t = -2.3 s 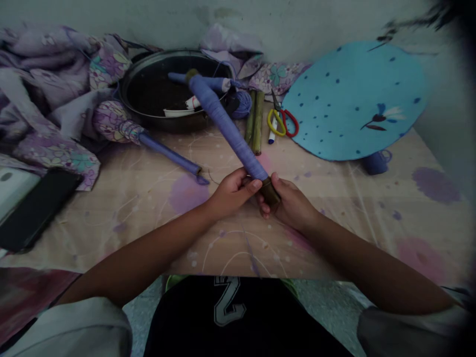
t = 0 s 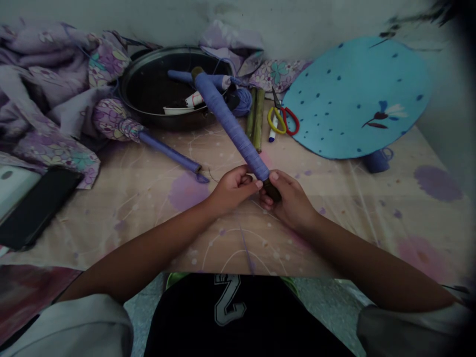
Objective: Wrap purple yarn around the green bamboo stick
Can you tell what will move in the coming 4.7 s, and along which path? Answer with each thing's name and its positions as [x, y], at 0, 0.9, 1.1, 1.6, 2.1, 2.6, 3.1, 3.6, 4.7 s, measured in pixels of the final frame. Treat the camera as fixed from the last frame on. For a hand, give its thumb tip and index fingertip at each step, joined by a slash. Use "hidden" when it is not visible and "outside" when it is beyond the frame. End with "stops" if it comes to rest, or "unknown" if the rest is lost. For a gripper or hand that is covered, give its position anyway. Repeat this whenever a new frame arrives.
bamboo stick wrapped in purple yarn: [236, 134] [238, 134] [232, 140] [220, 130] [219, 134] [228, 126] [213, 133] [221, 132] [277, 144]
purple yarn strand: [245, 241] [245, 241] [245, 241] [245, 241] [244, 240] [242, 240] [242, 241] [239, 239] [238, 233]
right hand: [269, 174]/[267, 184] [269, 173]/[266, 182] [268, 178]/[266, 178] [276, 175]/[265, 182] [268, 178]/[268, 183] [269, 178]/[268, 182] [270, 174]/[261, 182] [265, 178]/[264, 187] [255, 189]/[251, 183]

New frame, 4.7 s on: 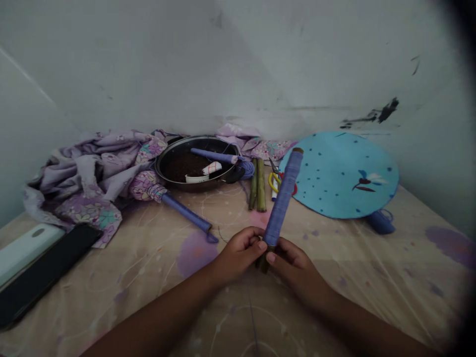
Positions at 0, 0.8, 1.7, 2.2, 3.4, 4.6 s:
bamboo stick wrapped in purple yarn: [281, 208] [260, 202] [244, 204] [244, 212] [246, 207] [236, 203]
left hand: [269, 243]/[269, 239] [277, 249]/[271, 240] [272, 244]/[266, 241] [274, 255]/[272, 249] [273, 246]/[273, 243] [273, 245]/[268, 243]
right hand: [266, 254]/[261, 246] [272, 247]/[268, 247] [269, 251]/[268, 246] [281, 239]/[270, 255] [275, 244]/[273, 248] [274, 243]/[273, 248]

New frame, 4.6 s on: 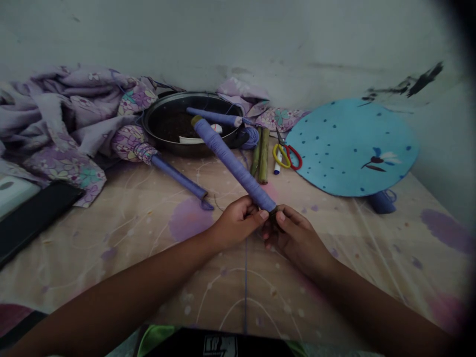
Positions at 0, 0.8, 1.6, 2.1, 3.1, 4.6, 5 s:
bamboo stick wrapped in purple yarn: [237, 169] [254, 170] [258, 164] [246, 163] [247, 171] [235, 172] [233, 171]
left hand: [274, 214]/[268, 213] [271, 212]/[270, 215] [273, 214]/[272, 210] [272, 213]/[270, 209] [266, 207]/[267, 207] [266, 201]/[265, 204] [266, 203]/[265, 203]
right hand: [275, 213]/[271, 219] [275, 217]/[269, 217] [282, 210]/[268, 208] [279, 214]/[273, 204] [280, 209]/[268, 212] [286, 209]/[272, 217] [275, 216]/[274, 214]

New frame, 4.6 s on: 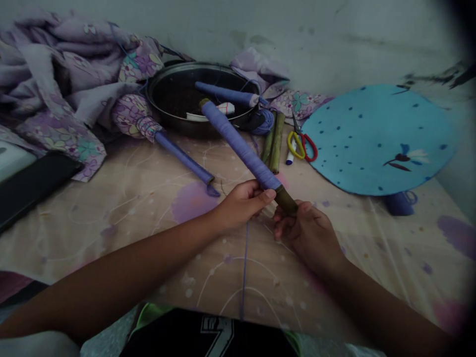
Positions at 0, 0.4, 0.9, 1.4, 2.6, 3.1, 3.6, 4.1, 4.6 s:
right hand: [301, 201]/[283, 209] [287, 207]/[285, 206] [287, 209]/[289, 197] [295, 201]/[281, 206] [284, 209]/[283, 207] [298, 203]/[283, 204] [300, 199]/[282, 213] [287, 207]/[284, 205] [295, 202]/[284, 202]

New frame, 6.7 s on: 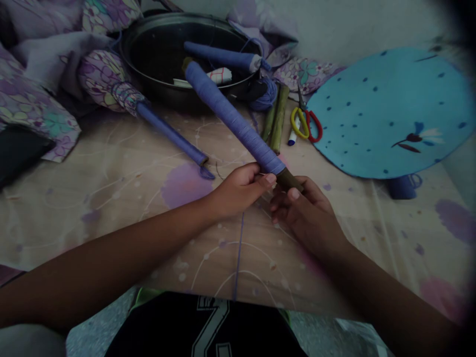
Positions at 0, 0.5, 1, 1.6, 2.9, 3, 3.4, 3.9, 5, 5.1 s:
bamboo stick wrapped in purple yarn: [240, 127] [256, 125] [257, 126] [249, 123] [253, 123] [253, 123] [248, 122] [244, 126] [237, 127] [237, 127]
left hand: [281, 178]/[277, 181] [279, 178]/[280, 182] [285, 178]/[280, 188] [283, 179]/[280, 185] [285, 180]/[283, 183] [283, 179]/[281, 183] [290, 179]/[280, 186] [294, 180]/[280, 189] [299, 185]/[286, 187] [294, 183]/[286, 183]
right hand: [291, 190]/[287, 188] [298, 180]/[279, 199] [300, 182]/[277, 204] [297, 187]/[287, 188] [297, 187]/[289, 182] [291, 191]/[289, 187] [304, 180]/[282, 188] [301, 179]/[282, 195] stops

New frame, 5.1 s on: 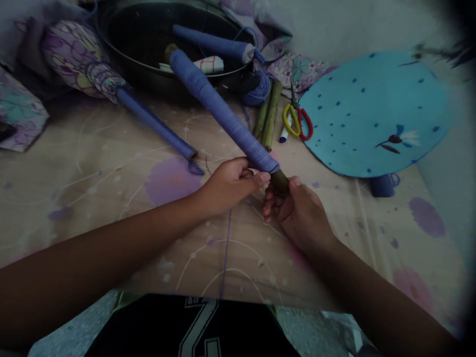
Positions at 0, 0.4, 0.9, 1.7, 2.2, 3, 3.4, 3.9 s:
bamboo stick wrapped in purple yarn: [228, 120] [231, 118] [243, 120] [244, 113] [241, 111] [243, 121] [241, 120] [235, 124]
left hand: [284, 179]/[276, 180] [277, 171]/[272, 179] [273, 174]/[269, 181] [275, 175]/[270, 182] [271, 180]/[272, 183] [273, 177]/[270, 177] [269, 175]/[269, 175] [274, 176]/[261, 172]
right hand: [292, 174]/[274, 189] [288, 175]/[272, 192] [286, 178]/[266, 198] [283, 182]/[270, 194] [282, 184]/[275, 190] [276, 186]/[272, 188] [286, 178]/[276, 186] [272, 188]/[270, 189]

